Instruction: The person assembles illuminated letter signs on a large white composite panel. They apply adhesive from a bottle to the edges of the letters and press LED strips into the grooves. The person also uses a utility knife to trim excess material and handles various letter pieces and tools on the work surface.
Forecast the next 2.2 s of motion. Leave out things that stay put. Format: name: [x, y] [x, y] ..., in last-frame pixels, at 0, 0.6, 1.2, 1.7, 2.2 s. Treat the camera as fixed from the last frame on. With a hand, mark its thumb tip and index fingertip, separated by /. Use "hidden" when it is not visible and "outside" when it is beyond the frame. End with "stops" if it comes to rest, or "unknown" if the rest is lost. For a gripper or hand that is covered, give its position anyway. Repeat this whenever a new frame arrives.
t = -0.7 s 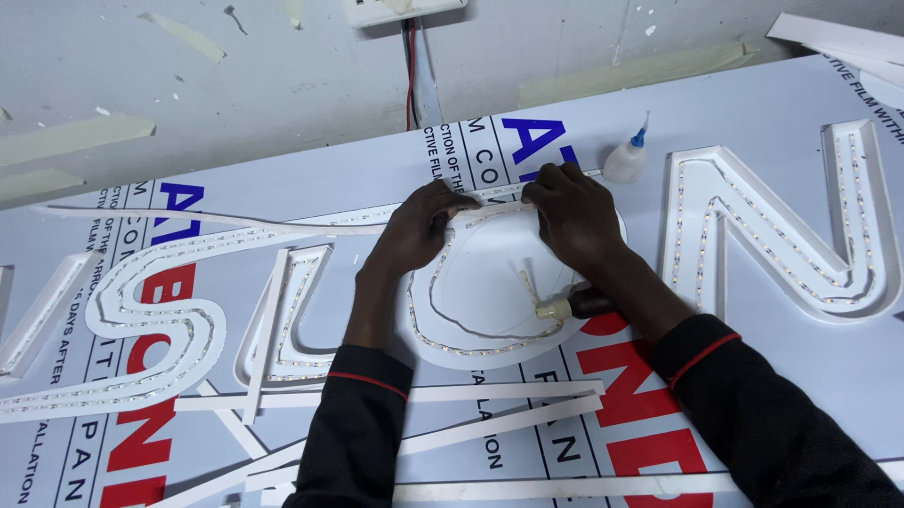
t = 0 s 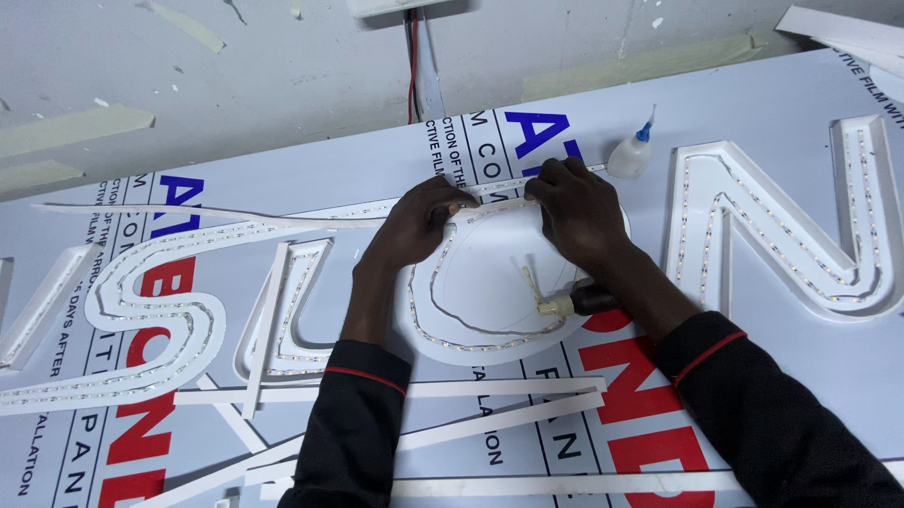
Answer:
left hand: [456, 204]/[479, 206] [456, 207]/[487, 203] [493, 210]/[501, 205] [485, 207]/[496, 208] [482, 208]/[497, 207]
right hand: [549, 197]/[531, 198] [549, 199]/[534, 202] [541, 201]/[532, 199] [521, 203]/[521, 203] [525, 211]/[522, 202]

